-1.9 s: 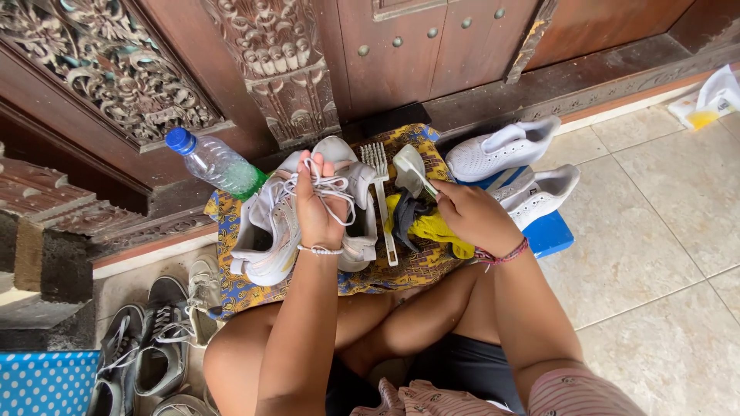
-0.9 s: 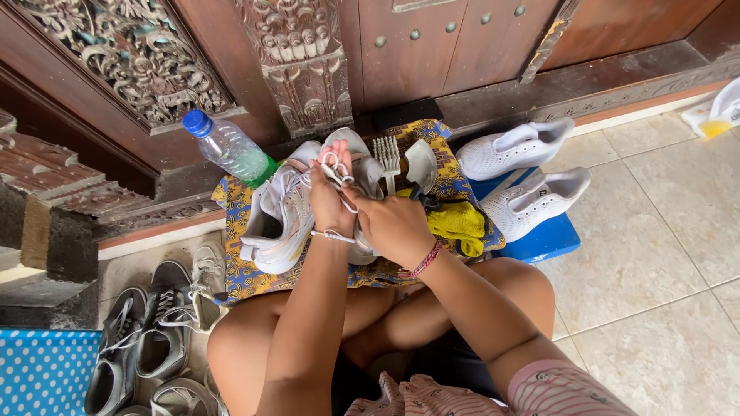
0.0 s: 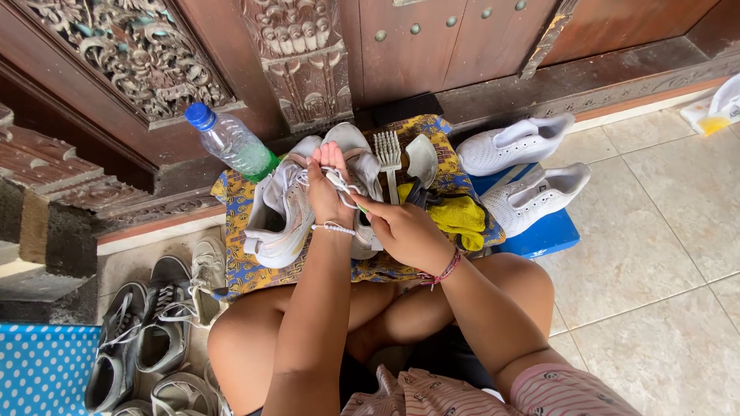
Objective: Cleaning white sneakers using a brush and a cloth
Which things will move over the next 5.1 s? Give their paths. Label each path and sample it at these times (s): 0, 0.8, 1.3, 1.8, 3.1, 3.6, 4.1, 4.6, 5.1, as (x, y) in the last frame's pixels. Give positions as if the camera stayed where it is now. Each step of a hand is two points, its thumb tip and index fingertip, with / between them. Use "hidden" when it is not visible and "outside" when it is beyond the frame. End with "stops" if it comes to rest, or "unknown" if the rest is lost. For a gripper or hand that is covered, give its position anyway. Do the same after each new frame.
white and green toothbrush: (351, 196) (351, 183) (357, 194) (357, 203) (352, 189) (351, 165) (345, 170) (346, 194) (346, 204)
white shoelace: (338, 185) (342, 178) (340, 180) (339, 180) (342, 176) (349, 178) (347, 172) (334, 174) (331, 180)
left hand: (311, 162)/(320, 151) (321, 158)/(333, 149) (316, 159)/(325, 147) (317, 158)/(326, 144) (317, 154)/(332, 136) (336, 157)/(355, 139) (328, 151)/(345, 130) (310, 152)/(326, 131) (305, 155)/(316, 136)
right hand: (376, 213)/(354, 195) (373, 203)/(352, 182) (381, 206)/(359, 187) (375, 211)/(355, 196) (380, 212)/(355, 191) (370, 195)/(351, 168) (368, 198)/(347, 172) (373, 214)/(345, 187) (372, 227)/(344, 199)

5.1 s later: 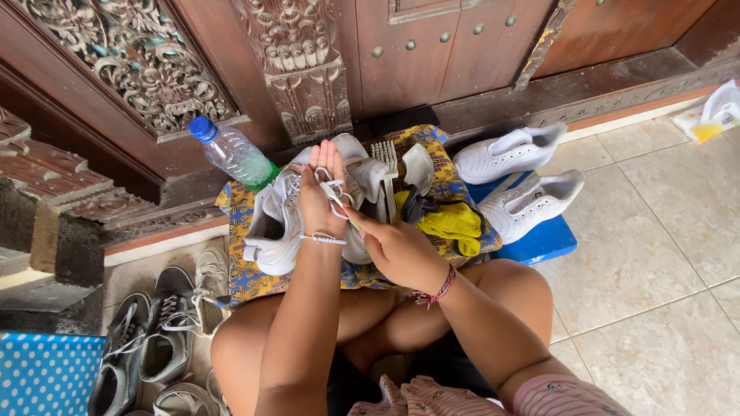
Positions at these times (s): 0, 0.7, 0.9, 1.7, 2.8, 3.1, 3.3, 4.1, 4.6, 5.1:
white and green toothbrush: (346, 211) (351, 191) (351, 213) (352, 204) (338, 189) (348, 177) (343, 182) (348, 182) (352, 175) (353, 188)
white shoelace: (332, 191) (344, 185) (331, 191) (327, 187) (329, 182) (327, 190) (335, 192) (343, 185) (346, 180) (345, 196)
left hand: (307, 167)/(317, 148) (328, 166)/(340, 149) (307, 169)/(319, 151) (300, 175)/(308, 165) (305, 170)/(324, 149) (299, 175)/(313, 174) (323, 166)/(326, 162) (328, 171)/(333, 155) (337, 171)/(339, 155) (330, 169)/(336, 144)
right hand: (370, 233)/(344, 206) (375, 213)/(353, 189) (378, 228)/(354, 209) (381, 218)/(359, 206) (364, 212)/(340, 185) (373, 195)/(351, 170) (360, 195)/(340, 173) (378, 213)/(355, 183) (375, 207)/(357, 179) (375, 206)/(353, 183)

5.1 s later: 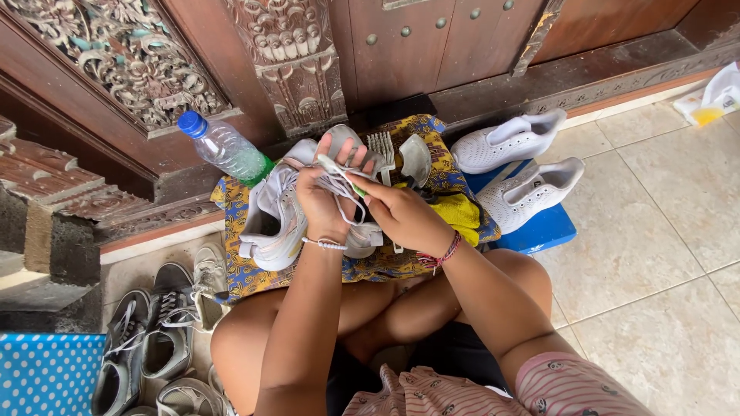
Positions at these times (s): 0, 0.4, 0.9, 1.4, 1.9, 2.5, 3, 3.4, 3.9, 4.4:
white and green toothbrush: (349, 181) (344, 178) (339, 170) (343, 184) (339, 200) (343, 179) (342, 172) stops
white shoelace: (341, 190) (347, 183) (344, 178) (339, 183) (327, 180) (344, 183) (344, 182) (342, 185) (343, 179) (342, 179)
left hand: (326, 163)/(330, 136) (325, 166)/(343, 145) (329, 160)/(352, 137) (311, 162)/(341, 139) (294, 162)/(317, 138) (323, 171)/(344, 149) (326, 168)/(345, 148) (321, 171)/(342, 151) (322, 164)/(339, 144) (321, 163)/(337, 144)
right hand: (372, 200)/(349, 176) (366, 206)/(345, 178) (361, 198)/(339, 166) (365, 201)/(340, 174) (365, 218)/(335, 194) (365, 202)/(339, 175) (365, 194)/(339, 167) (365, 195)/(340, 169) (364, 192)/(336, 166) (363, 198)/(339, 174)

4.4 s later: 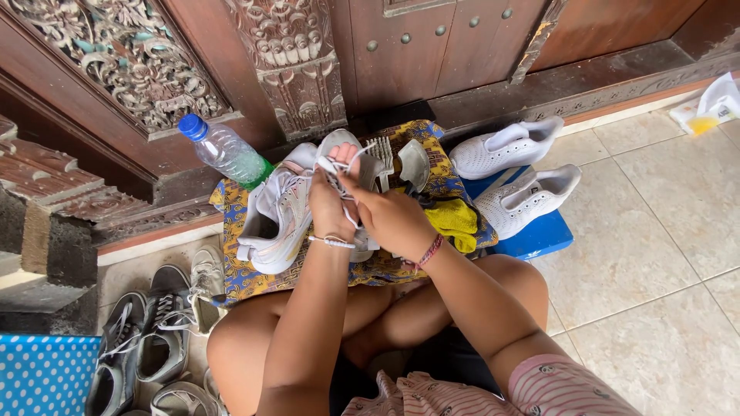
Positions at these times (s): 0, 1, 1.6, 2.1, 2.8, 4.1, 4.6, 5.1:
white and green toothbrush: (341, 178) (359, 191) (425, 173) (422, 194) (424, 190) (347, 216) (341, 208) (339, 202)
left hand: (321, 168)/(337, 149) (305, 167)/(322, 148) (308, 172)/(326, 157) (313, 173)/(331, 160) (312, 173)/(329, 160) (305, 168)/(315, 147) (302, 172)/(310, 150) (310, 172)/(320, 159)
right hand: (362, 204)/(339, 180) (381, 213)/(357, 181) (436, 192)/(431, 183) (435, 214)/(434, 206) (439, 197)/(425, 186) (370, 224)/(344, 208) (370, 223)/(340, 197) (363, 214)/(337, 195)

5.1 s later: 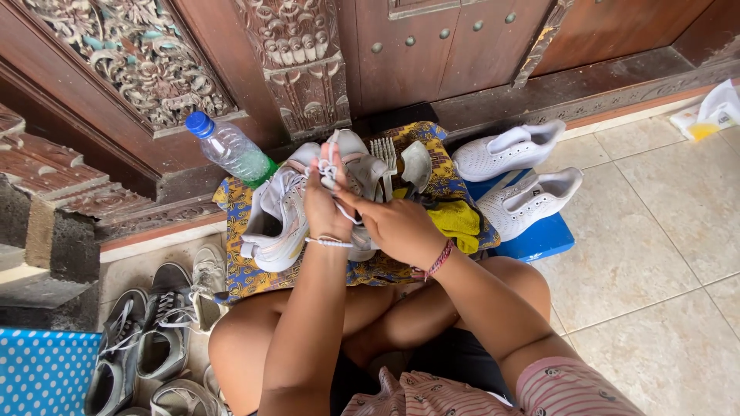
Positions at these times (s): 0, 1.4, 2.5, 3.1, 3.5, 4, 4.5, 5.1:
white and green toothbrush: (343, 199) (347, 171) (347, 195) (348, 166) (346, 170) (343, 176) (351, 206) (353, 194)
white shoelace: (333, 183) (345, 184) (335, 181) (354, 186) (344, 179) (356, 195) (336, 188) (343, 183)
left hand: (314, 169)/(324, 157) (334, 182)/(339, 174) (315, 170)/(327, 152) (339, 169)/(353, 154) (326, 160)/(342, 145) (335, 172)/(352, 154) (316, 168)/(329, 147) (324, 175)/(338, 154)
right hand: (367, 211)/(341, 191) (363, 189)/(338, 168) (369, 202)/(347, 189) (362, 188)/(357, 190) (359, 186)/(342, 173) (355, 197)/(354, 202) (362, 211)/(345, 206) (360, 198)/(352, 199)

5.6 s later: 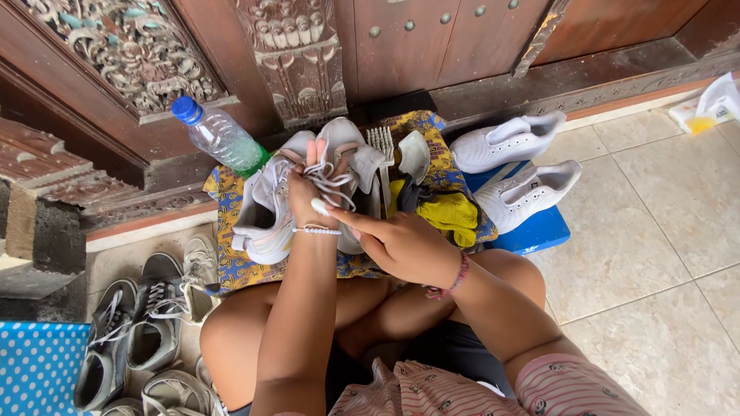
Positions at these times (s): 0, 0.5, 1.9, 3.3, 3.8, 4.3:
white and green toothbrush: (340, 218) (334, 171) (334, 193) (334, 182) (343, 177) (346, 176)
white shoelace: (330, 183) (343, 163) (324, 174) (334, 170) (341, 181) (345, 185)
left hand: (301, 170)/(306, 167) (323, 169)/(342, 153) (310, 163)/(314, 143) (314, 172)/(327, 159) (328, 162)/(342, 145) (330, 165)/(345, 148)
right hand: (364, 230)/(329, 212) (353, 186)/(327, 168) (351, 205)/(327, 191) (349, 201)/(325, 175) (359, 199)/(339, 174) (364, 203)/(340, 166)

